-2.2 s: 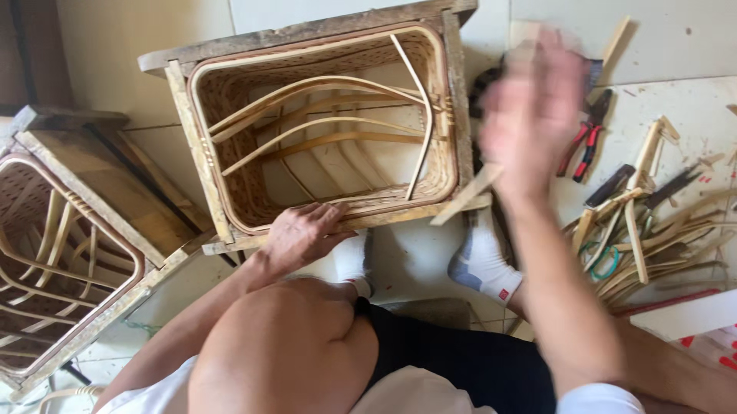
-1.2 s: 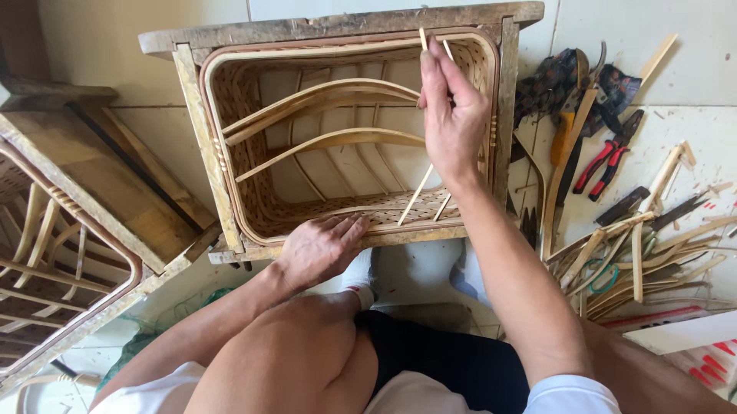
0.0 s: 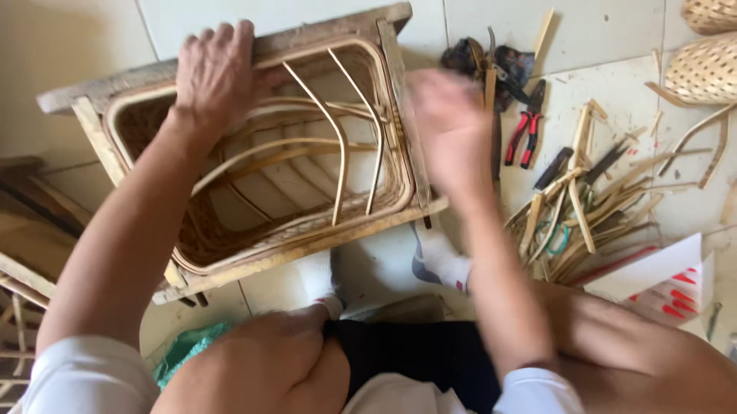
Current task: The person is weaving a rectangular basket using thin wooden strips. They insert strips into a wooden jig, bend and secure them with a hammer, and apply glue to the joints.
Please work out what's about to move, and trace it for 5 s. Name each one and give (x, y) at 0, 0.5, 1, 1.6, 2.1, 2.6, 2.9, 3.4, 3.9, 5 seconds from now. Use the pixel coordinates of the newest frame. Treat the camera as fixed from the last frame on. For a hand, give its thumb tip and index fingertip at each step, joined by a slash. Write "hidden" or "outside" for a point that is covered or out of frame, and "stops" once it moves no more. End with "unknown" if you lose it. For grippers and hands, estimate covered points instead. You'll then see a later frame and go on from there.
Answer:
woven basket in wooden jig: (259, 155) (276, 149) (281, 157) (271, 154) (268, 158) (256, 155) (253, 151) (246, 154) (251, 159) (292, 152)
hammer: hidden hidden (472, 107) (333, 52) (386, 262) (387, 256) (543, 151) (546, 162) (543, 169) (543, 169)
left hand: (285, 77)/(244, 18) (289, 75)/(242, 30) (293, 73)/(251, 42) (290, 71)/(247, 26) (297, 264)/(293, 228) (298, 263)/(293, 234) (303, 263)/(277, 229) (301, 266)/(281, 245) (297, 262)/(275, 246) (323, 263)/(312, 234)
right hand: (417, 104)/(419, 84) (455, 194)/(460, 185) (477, 139)/(470, 132) (379, 99)/(377, 66) (404, 285)/(408, 260) (405, 270)/(409, 253) (524, 164)/(536, 155) (530, 167)/(543, 164) (618, 194)/(625, 193) (297, 88)/(294, 51)

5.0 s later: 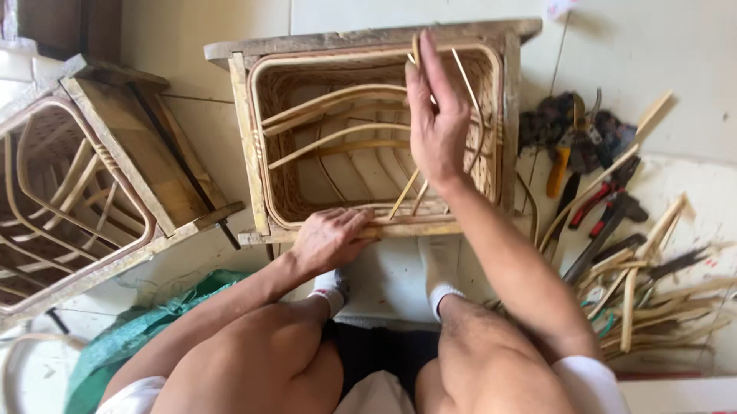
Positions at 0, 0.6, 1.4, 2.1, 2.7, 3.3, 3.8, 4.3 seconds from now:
woven basket in wooden jig: (374, 132) (387, 131) (367, 135) (346, 135) (363, 136) (373, 146) (369, 149) (373, 155)
hammer: (607, 230) (607, 230) (607, 230) (601, 231) (588, 251) stops
long knife with wooden handle: (564, 207) (564, 207) (564, 207) (564, 207) (560, 212) (555, 130) (437, 4) outside
thin bamboo strip: (421, 127) (415, 134) (501, 108) hidden hidden hidden hidden hidden
left hand: (371, 241)/(370, 210) (377, 241)/(373, 211) (362, 73)/(376, 35) (336, 75)/(340, 52) (338, 71)/(337, 54) (360, 82)/(350, 49) (360, 90)/(348, 59) (366, 100)/(330, 53)
right hand: (421, 69)/(431, 35) (402, 73)/(405, 44) (485, 78)/(499, 42) (587, 228)/(600, 227) (551, 229)/(555, 227) (563, 151)/(564, 119) (425, 47)/(449, 58) (422, 30)/(437, 32)

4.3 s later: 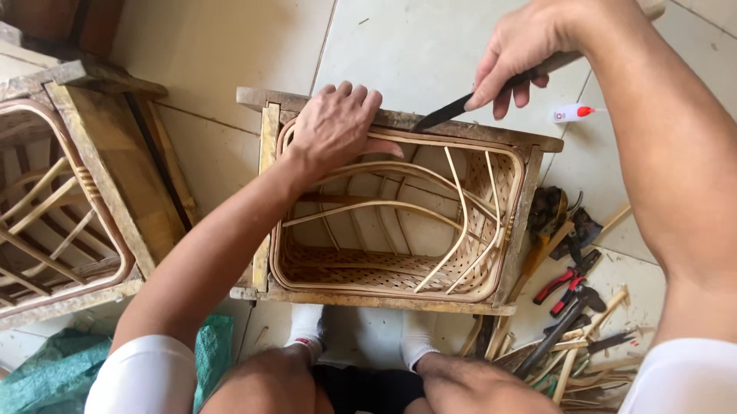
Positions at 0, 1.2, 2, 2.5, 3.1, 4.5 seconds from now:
woven basket in wooden jig: (395, 207) (367, 196) (375, 186) (386, 187) (391, 191) (377, 163)
long knife with wooden handle: (507, 83) (567, 306) stops
thin bamboo strip: hidden hidden (626, 259) (425, 209) (422, 207) (430, 188)
left hand: (399, 154)/(364, 93) (357, 213)/(356, 166) (346, 295)/(356, 268) (351, 292)/(363, 262) (382, 124)/(424, 92) (325, 284)/(326, 256)
right hand: (475, 106)/(485, 106) (557, 286)/(571, 281) (608, 246)/(630, 224) (430, 163)/(438, 137) (412, 150)/(418, 125) (699, 328)/(722, 321)

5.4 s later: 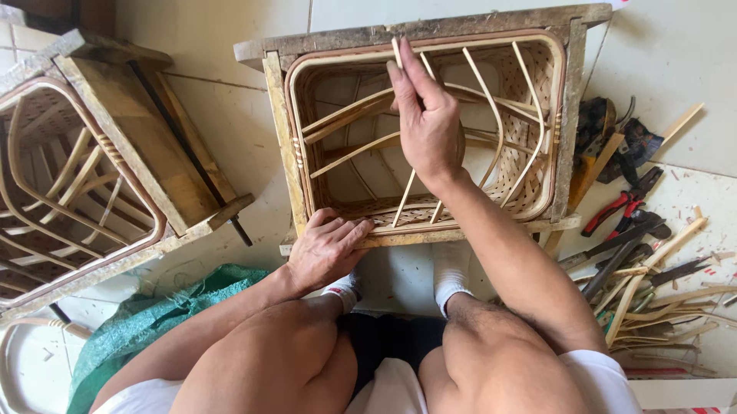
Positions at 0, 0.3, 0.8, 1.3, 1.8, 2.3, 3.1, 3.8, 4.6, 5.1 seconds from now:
woven basket in wooden jig: (424, 132) (427, 132) (422, 124) (417, 134) (400, 131) (412, 138) (435, 139) (437, 134) (432, 121) (430, 119)
left hand: (364, 255)/(370, 224) (351, 108)/(359, 74) (352, 63)/(382, 47) (338, 226)/(340, 195) (345, 248)/(345, 221) (358, 255)/(349, 228) (351, 254)/(349, 224) (325, 93)/(333, 53) (328, 62)/(353, 43) (359, 248)/(365, 220)
right hand: (394, 82)/(399, 50) (389, 82)/(392, 57) (382, 79)/(383, 59) (605, 199)/(619, 182) (554, 287)/(560, 287) (589, 309)/(589, 297) (372, 87)/(379, 50) (362, 89)/(366, 59) (354, 91)/(353, 66) (378, 119)/(362, 84)

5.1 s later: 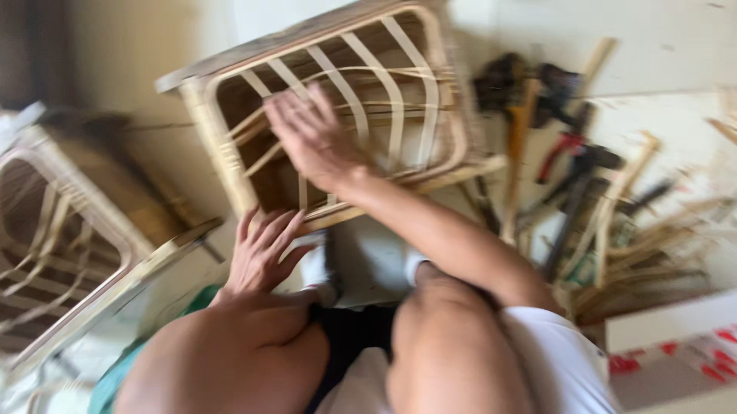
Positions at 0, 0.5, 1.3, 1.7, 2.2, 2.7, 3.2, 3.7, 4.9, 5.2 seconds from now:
woven basket in wooden jig: (336, 115) (345, 127) (337, 125) (335, 128) (328, 127) (318, 137) (324, 133) (327, 132) (305, 138) (311, 134)
hammer: (579, 190) (579, 190) (676, 240) (444, 219) (437, 201) (456, 201) (488, 197) (363, 231) (268, 110) (244, 74)
left hand: (302, 242)/(296, 213) (308, 244)/(292, 212) (268, 228)/(240, 195) (268, 229)/(241, 199) (266, 231)/(242, 200) (261, 234)/(237, 202) (239, 224)/(236, 207) (221, 225)/(247, 208) (208, 199)/(199, 183) (238, 165)/(212, 149)
right hand: (299, 127)/(273, 98) (584, 172)/(584, 162) (667, 219)/(677, 211) (461, 238)/(452, 223) (448, 228)/(440, 216) (463, 219)/(459, 206) (490, 219)/(489, 210) (384, 245)/(369, 219) (283, 131)/(286, 133) (258, 94)/(253, 91)

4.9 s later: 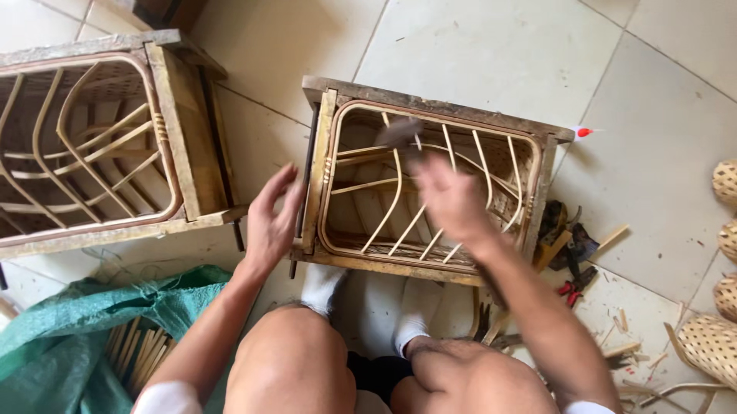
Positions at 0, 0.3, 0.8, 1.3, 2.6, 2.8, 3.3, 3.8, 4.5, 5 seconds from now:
woven basket in wooden jig: (428, 186) (436, 186) (433, 188) (429, 194) (448, 159) (441, 164) (441, 165) (434, 164) (438, 146) (436, 154)
hammer: (412, 149) (412, 112) (544, 138) (577, 121) (554, 221) (551, 174) (551, 108) (496, 48) (372, 140) (371, 262)
left hand: (300, 190)/(291, 169) (340, 173)/(318, 146) (340, 183)/(318, 147) (339, 274)/(351, 239) (364, 173)/(354, 146) (360, 178)/(350, 153) (360, 181)/(347, 156) (361, 184)/(351, 158) (355, 249)/(349, 212) (353, 289)/(342, 232)
right hand: (417, 172)/(409, 172) (415, 134)/(403, 126) (542, 149)/(532, 144) (560, 138)/(564, 145) (542, 230)/(535, 221) (542, 183)/(534, 173) (547, 117)/(543, 104) (491, 57)/(481, 62) (383, 149)/(373, 122) (385, 279)/(375, 246)

